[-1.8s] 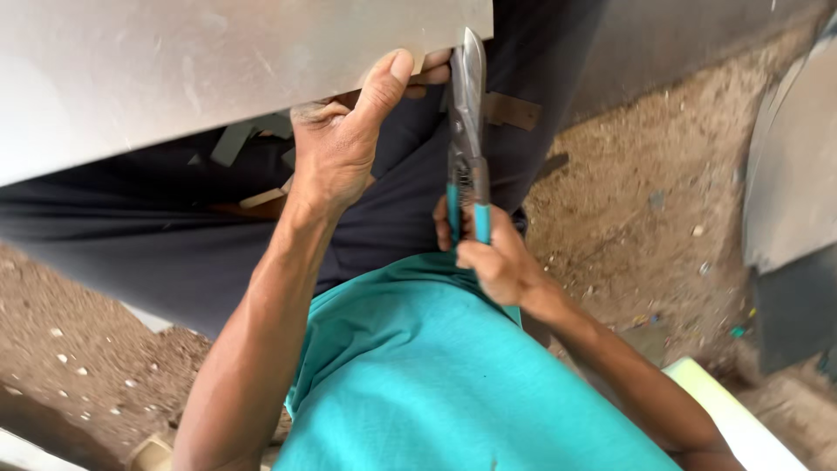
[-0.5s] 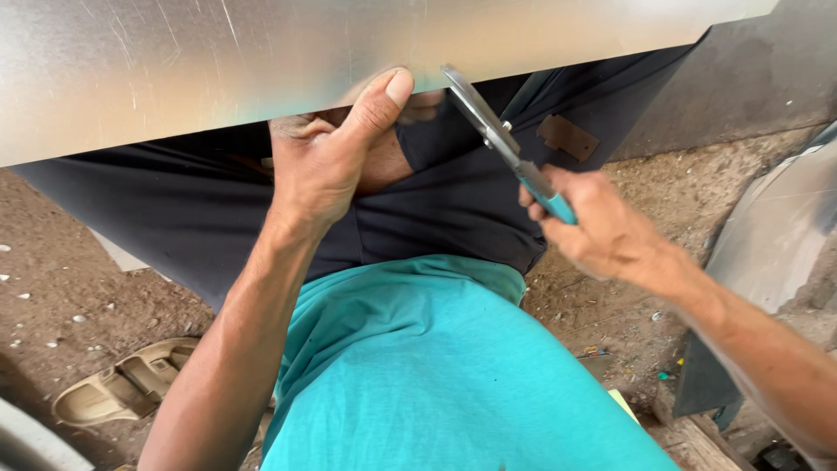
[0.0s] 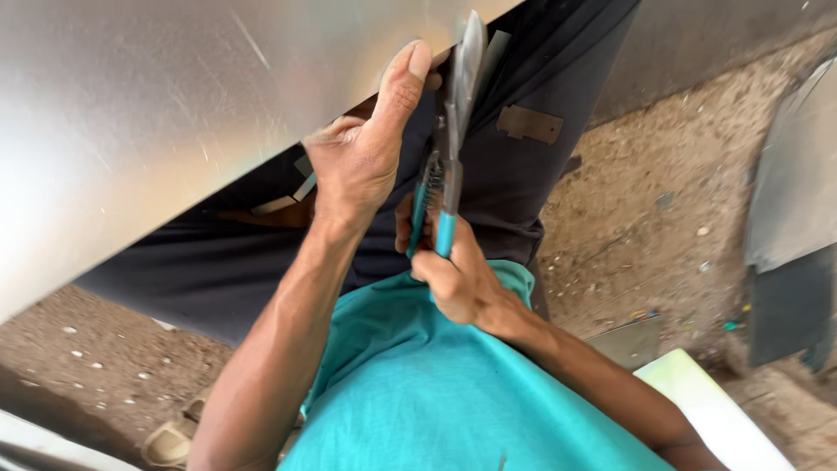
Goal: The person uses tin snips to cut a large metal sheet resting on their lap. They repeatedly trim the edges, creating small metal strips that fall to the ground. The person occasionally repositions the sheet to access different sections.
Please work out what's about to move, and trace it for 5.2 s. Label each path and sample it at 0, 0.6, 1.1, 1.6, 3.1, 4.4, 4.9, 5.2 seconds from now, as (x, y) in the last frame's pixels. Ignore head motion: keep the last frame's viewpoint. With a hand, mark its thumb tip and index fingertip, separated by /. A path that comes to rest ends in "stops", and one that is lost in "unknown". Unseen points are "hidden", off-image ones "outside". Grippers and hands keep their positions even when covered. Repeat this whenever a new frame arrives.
tin snips with teal handles: (449, 150) (525, 158) (508, 185) (364, 189) (350, 190) (407, 229) stops
large metal sheet: (183, 105) (179, 116) (192, 93) (27, 217) (81, 240) outside outside outside
left hand: (418, 72)/(415, 48) (466, 82)/(451, 64) outside (50, 238)/(78, 203) (249, 171)/(252, 147) (312, 220)/(277, 169) outside outside
right hand: (430, 269)/(411, 235) (526, 242)/(519, 231) (500, 243)/(486, 235) (417, 258)/(406, 238) (350, 281)/(351, 274) (243, 204)/(221, 141) (221, 194)/(195, 155) (203, 233)/(167, 196)

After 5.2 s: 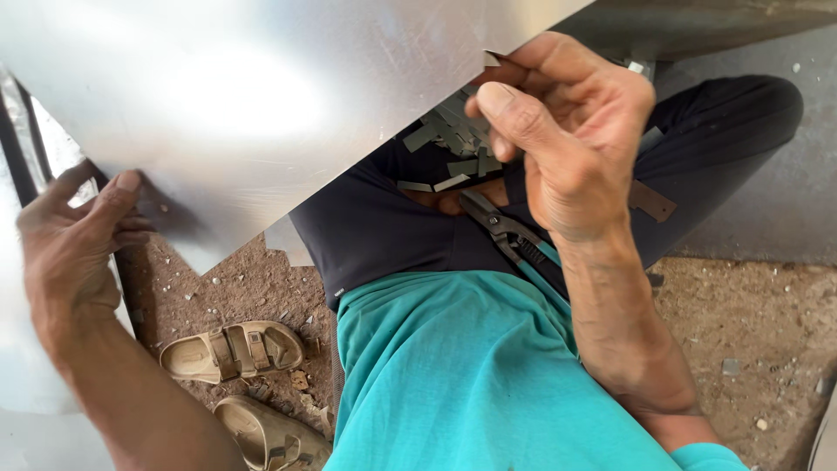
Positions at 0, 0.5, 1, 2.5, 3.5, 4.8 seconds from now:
tin snips with teal handles: (513, 243) (513, 243) (513, 243) (513, 243) (513, 243) (531, 244)
large metal sheet: (262, 98) (230, 89) (246, 47) (416, 45) (415, 52) (464, 60)
small brown metal template: (651, 201) hidden hidden (632, 129) (646, 84) (605, 202)
left hand: (142, 180)/(102, 162) (60, 179)/(48, 172) (80, 165)/(71, 163) (502, 140)/(511, 163) (508, 143)/(519, 147) (472, 129)/(469, 123)
right hand: (503, 94)/(494, 67) (519, 43)/outside (509, 60)/(507, 9) (632, 139)/(649, 119) (670, 112)/(649, 78) (543, 296)/(571, 281)

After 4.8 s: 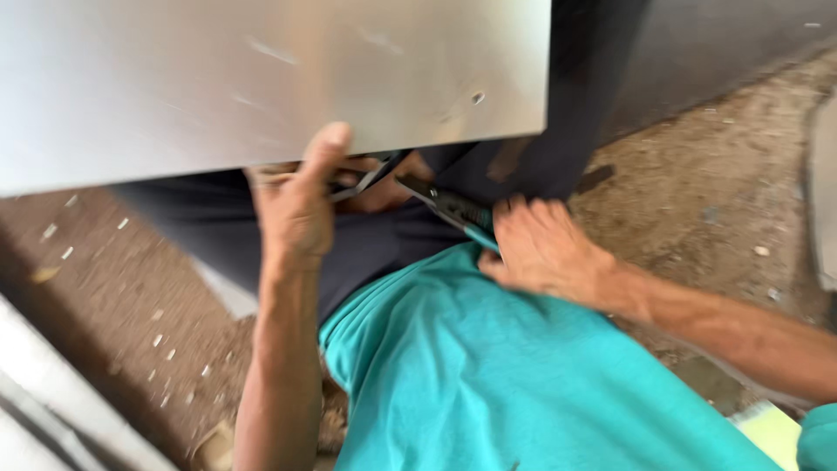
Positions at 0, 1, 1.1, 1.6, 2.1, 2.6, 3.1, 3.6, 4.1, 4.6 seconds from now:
tin snips with teal handles: (460, 213) (541, 184) (531, 179) (547, 195) (555, 220) (447, 191) (403, 192) (384, 186) (370, 194) (460, 188)
large metal sheet: (288, 79) (371, 60) (377, 62) (376, 74) (354, 23) (261, 65) (265, 81) (265, 80) (257, 86) (256, 112)
rectangular metal offcut: hidden hidden hidden hidden hidden hidden hidden (281, 210) (272, 214) (236, 251)
left hand: (335, 141)/(331, 136) (517, 84)/(505, 83) (518, 84)/(513, 84) (536, 70)/(525, 71) (459, 135)/(445, 98) (217, 213)/(216, 202) (267, 222)/(280, 216) (279, 217)/(293, 219) (295, 228)/(306, 231) (261, 225)/(264, 222)
right hand: (496, 254)/(516, 227) (557, 245)/(525, 221) (556, 244)/(526, 218) (554, 249)/(549, 243) (565, 243)/(561, 236) (499, 234)/(469, 218) (451, 243)/(410, 221) (433, 231)/(412, 225) (402, 230)/(400, 223) (492, 215)/(491, 215)

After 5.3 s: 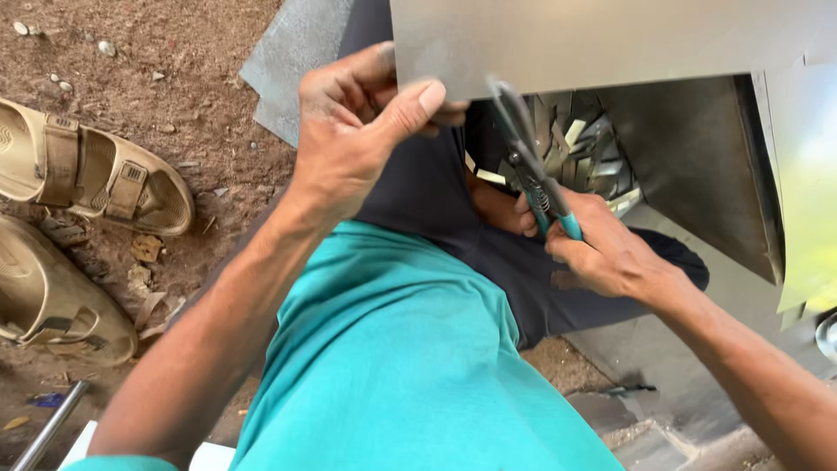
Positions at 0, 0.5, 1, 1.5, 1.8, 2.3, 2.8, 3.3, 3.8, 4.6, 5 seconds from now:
tin snips with teal handles: (531, 164) (527, 150) (575, 313) (578, 315) (578, 308) (583, 294) (565, 221) (571, 172) (559, 176) (544, 180) (553, 171)
large metal sheet: (588, 42) (564, 52) (588, 136) (602, 192) (597, 199) (607, 167) (504, 68) (510, 73) (499, 75) (496, 79) (479, 78)
left hand: (439, 94)/(451, 58) (420, 91)/(420, 83) (589, 246)/(585, 232) (591, 272)/(583, 256) (588, 273)/(585, 260) (593, 256)/(588, 243) (487, 119)/(469, 94) (521, 107)/(524, 99) (518, 112)/(510, 106) (491, 110)/(490, 100) (484, 107)/(481, 106)
right hand: (558, 248)/(529, 213) (563, 212)/(554, 203) (515, 356)/(508, 313) (501, 344)/(509, 300) (506, 332)/(502, 315) (530, 313)/(528, 304) (550, 280)/(540, 262) (586, 243)/(568, 219) (551, 257)/(532, 223) (562, 251)/(546, 229) (567, 231)/(558, 226)

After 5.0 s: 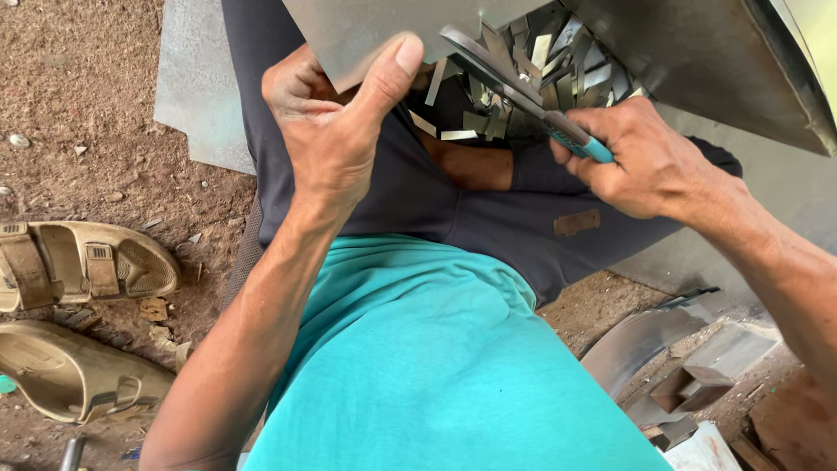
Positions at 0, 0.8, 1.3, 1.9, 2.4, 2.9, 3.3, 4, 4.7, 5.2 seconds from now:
tin snips with teal handles: (530, 102) (476, 132) (408, 145) (504, 279) stops
large metal sheet: (386, 24) (385, 23) (380, 16) outside outside hidden hidden hidden hidden hidden
large metal sheet: hidden hidden hidden hidden hidden outside outside outside (577, 42) (564, 44)
small brown metal template: (577, 222) (577, 222) (577, 222) (577, 222) (577, 222) (577, 222) (577, 222) (577, 222) (663, 257) (710, 303)
left hand: (406, 60)/(406, 58) (329, 75)/(328, 54) (282, 14)/(297, 35) (499, 130)/(502, 64) outside unknown
right hand: (568, 166)/(557, 162) (484, 217)/(469, 181) (433, 222)/(423, 213) (520, 247)/(527, 218) outside/(819, 120) outside outside (569, 255)/(576, 217) (647, 273)/(655, 268) (713, 290)/(700, 277)

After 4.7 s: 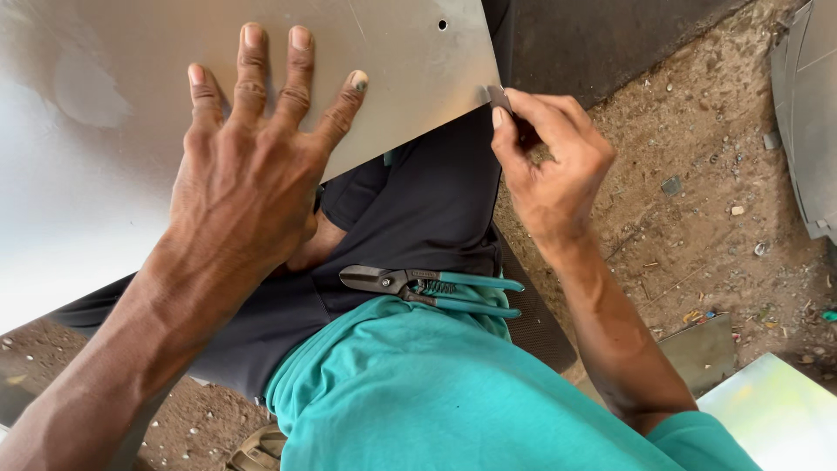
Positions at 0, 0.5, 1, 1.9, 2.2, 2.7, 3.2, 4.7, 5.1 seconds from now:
tin snips with teal handles: (421, 287) (421, 287) (421, 287) (451, 263) (467, 247) (329, 251) (340, 240) (434, 198) (428, 154)
large metal sheet: (209, 118) (213, 124) (210, 137) (253, 166) (221, 230) (169, 277) (210, 258) (262, 170) (261, 172)
small brown metal template: (498, 99) (559, 102) (434, 114) (453, 170) stops
left hand: (351, 228)/(360, 83) (342, 238)/(361, 81) (336, 218)/(369, 81) (310, 174)/(326, 155) (158, 330)/(152, 318) (224, 335)/(223, 292) (157, 363)/(167, 343) (352, 171)/(363, 162) (362, 177)/(373, 167)
right hand: (509, 127)/(516, 109) (555, 78)/(545, 71) (412, 119)/(422, 102) (524, 283)/(511, 250) (513, 263)/(498, 256) (426, 268)/(398, 248) (429, 247)/(423, 241) (424, 266)/(416, 257) (413, 240)/(404, 226)

